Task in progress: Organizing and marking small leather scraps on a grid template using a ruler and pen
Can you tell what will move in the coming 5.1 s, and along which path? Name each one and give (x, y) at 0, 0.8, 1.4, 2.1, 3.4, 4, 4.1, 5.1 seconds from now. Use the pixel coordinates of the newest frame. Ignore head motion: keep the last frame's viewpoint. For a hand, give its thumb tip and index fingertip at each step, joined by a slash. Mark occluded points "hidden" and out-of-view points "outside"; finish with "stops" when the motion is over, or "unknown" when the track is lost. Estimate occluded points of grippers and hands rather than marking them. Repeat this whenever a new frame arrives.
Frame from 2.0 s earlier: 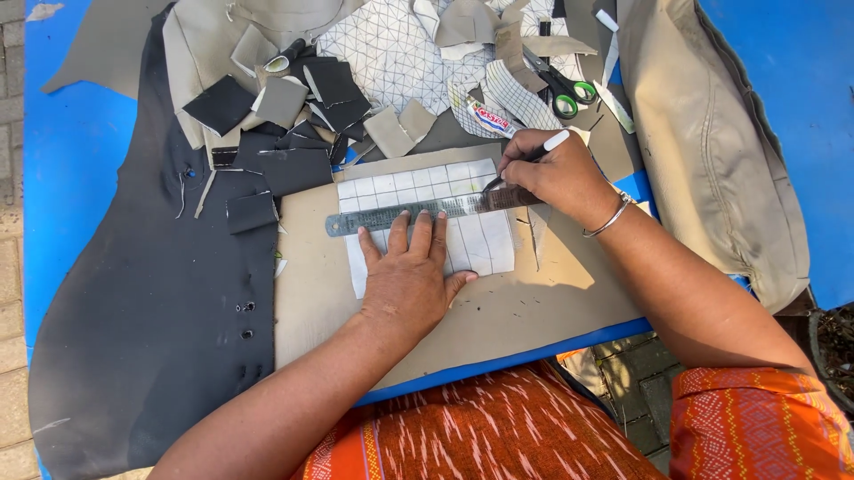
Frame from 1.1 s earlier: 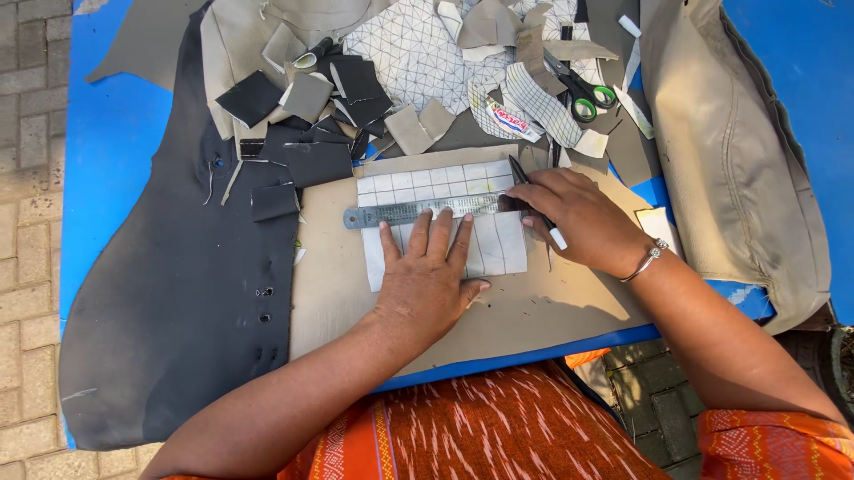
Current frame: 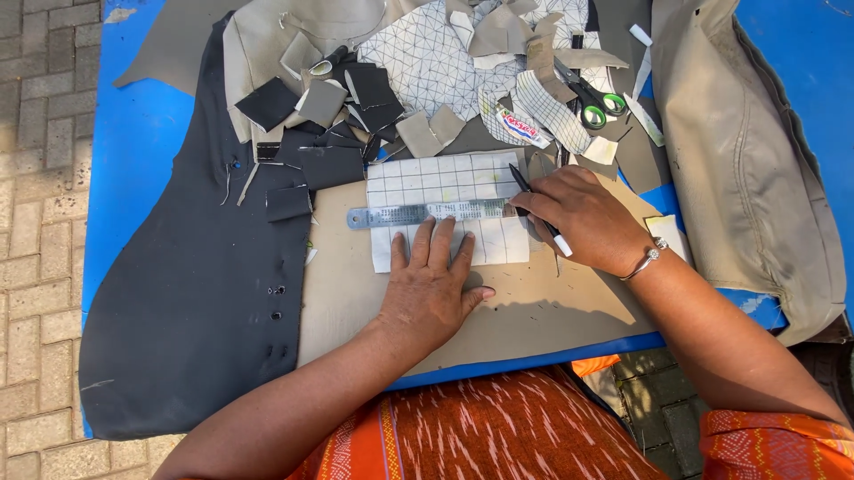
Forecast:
black pen with white cap: (539, 211) (487, 182) (404, 190) (475, 181) (571, 158) (525, 179) (518, 178) (433, 208)
left hand: (491, 290)/(468, 242) (484, 276)/(458, 226) (480, 277)/(459, 233) (480, 278)/(456, 227) (480, 274)/(454, 227) (483, 289)/(458, 241) stops
right hand: (533, 217)/(517, 202) (463, 189)/(454, 167) (388, 198)/(380, 191) (461, 187)/(454, 184) (550, 158)/(545, 151) (500, 169)/(486, 158) (492, 175)/(484, 160) (417, 211)/(414, 209)

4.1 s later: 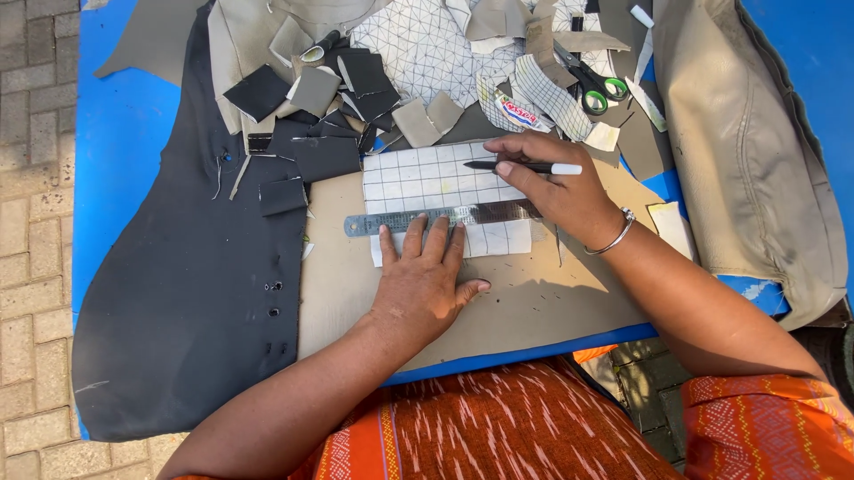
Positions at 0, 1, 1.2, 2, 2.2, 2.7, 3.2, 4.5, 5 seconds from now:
black pen with white cap: (523, 167) (434, 199) (482, 189) (567, 177) (574, 175) (576, 158) (469, 169) (424, 191) (405, 203)
right hand: (497, 164)/(488, 149) (419, 203)/(415, 201) (466, 192)/(463, 191) (553, 178)/(547, 179) (561, 177)/(553, 177) (552, 153)/(549, 146) (462, 185)/(447, 160) (409, 198)/(402, 187) (392, 209)/(385, 201)

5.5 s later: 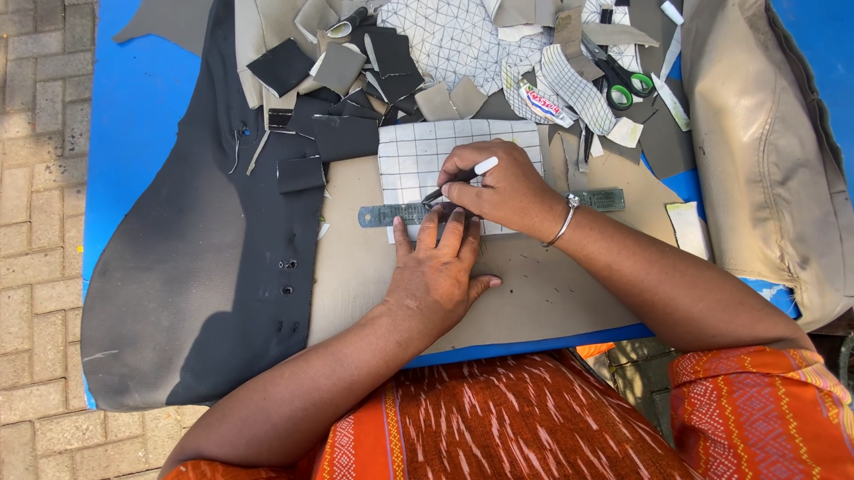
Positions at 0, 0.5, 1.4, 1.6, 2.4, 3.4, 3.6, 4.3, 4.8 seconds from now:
black pen with white cap: (459, 181) (550, 175) (586, 171) (582, 173) (583, 176) (425, 208) (429, 212) (547, 200) (586, 197)
right hand: (444, 186)/(442, 182) (535, 177)/(532, 174) (574, 172)/(569, 171) (568, 171)/(567, 172) (566, 177)/(566, 177) (411, 215)/(408, 209) (418, 218)/(415, 213) (530, 202)/(529, 198) (567, 197)/(565, 194)

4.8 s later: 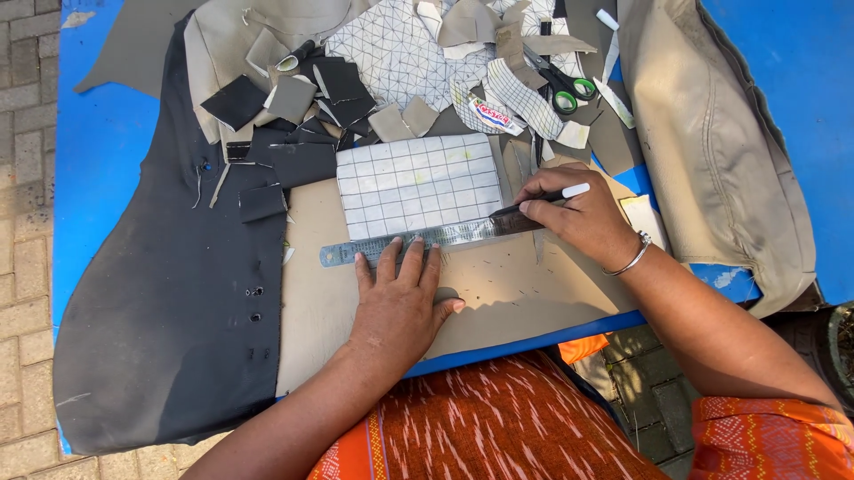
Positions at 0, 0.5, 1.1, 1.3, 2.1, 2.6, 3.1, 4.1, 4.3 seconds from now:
black pen with white cap: (539, 201) (551, 202) (553, 203) (551, 203) (555, 201) (501, 147) (485, 120) (479, 141) (479, 141)
black leather scrap with pale backing: (307, 163) (307, 163) (307, 163) (307, 163) (307, 163) (308, 155) (335, 162) (398, 198) (392, 196)
left hand: (462, 301)/(436, 251) (461, 301)/(437, 251) (460, 301)/(436, 251) (460, 301)/(436, 251) (460, 299)/(435, 251) (317, 182)/(312, 145) (343, 179)/(331, 162) (394, 176)/(403, 167) (381, 165)/(389, 163)
right hand: (521, 203)/(520, 200) (532, 202)/(530, 199) (536, 204)/(531, 201) (535, 204)/(532, 200) (537, 202)/(537, 198) (515, 163)/(489, 147) (470, 162)/(447, 143) (420, 188)/(416, 183) (416, 202)/(401, 195)

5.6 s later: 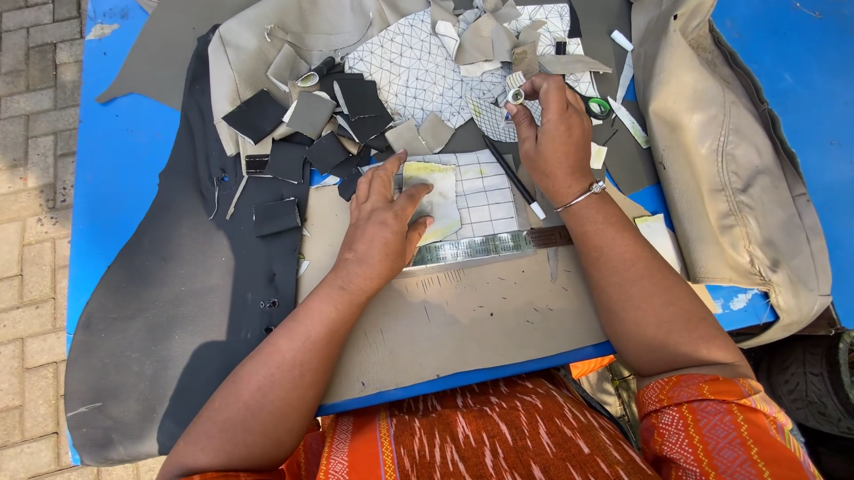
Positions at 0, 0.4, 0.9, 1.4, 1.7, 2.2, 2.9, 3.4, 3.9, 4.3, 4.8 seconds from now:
small glue tube: (522, 99) (476, 162) (462, 174) (450, 185) (449, 182) (447, 185) (440, 195) (441, 214) (439, 196) (502, 135) (507, 133)
left hand: (426, 222)/(426, 189) (431, 230)/(420, 194) (438, 231)/(428, 204) (432, 209)/(426, 180) (433, 199)/(429, 192) (419, 229)/(408, 171) (423, 230)/(403, 166) (421, 229)/(403, 167) (420, 228)/(404, 167) (419, 224)/(417, 193) (402, 200)/(411, 180)
right hand: (513, 105)/(529, 91) (478, 165)/(463, 153) (447, 210)/(437, 207) (439, 185)/(444, 170) (432, 200)/(431, 180) (442, 186)/(431, 180) (445, 197)/(433, 188) (444, 212)/(431, 210) (446, 191)/(431, 187) (524, 138)/(502, 103) (456, 199)/(444, 180)

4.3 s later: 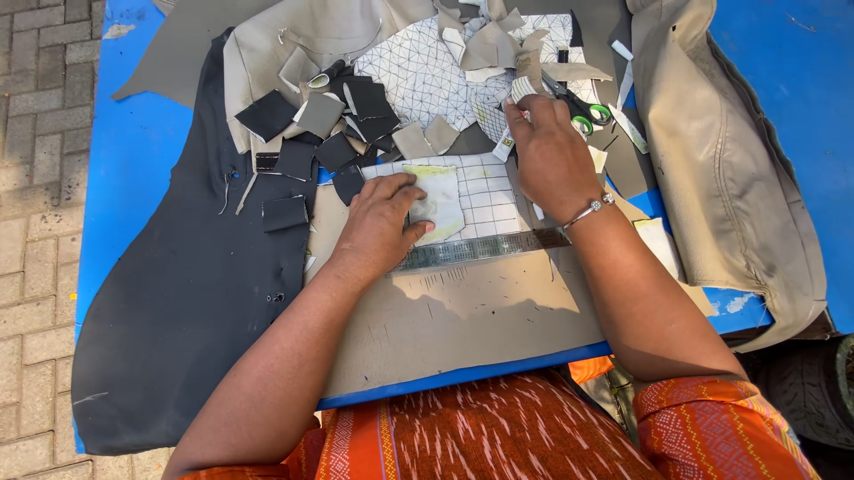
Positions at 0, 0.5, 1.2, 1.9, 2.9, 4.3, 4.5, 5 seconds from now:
black leather scrap with pale backing: (434, 203) (434, 195) (430, 185) (425, 185) (433, 188) (424, 187) stops
left hand: (424, 224)/(423, 194) (409, 199)/(418, 180) (460, 242)/(431, 195) (436, 237)/(426, 192) (438, 245)/(428, 199) (428, 240)/(421, 194) (427, 232)/(419, 191) (350, 195)/(349, 176)
right hand: (528, 142)/(508, 108) (461, 199)/(450, 181) (455, 187)/(447, 165) (433, 223)/(431, 183) (455, 243)/(444, 201) (438, 224)/(430, 185) (436, 225)/(427, 184) (428, 222)/(425, 188)

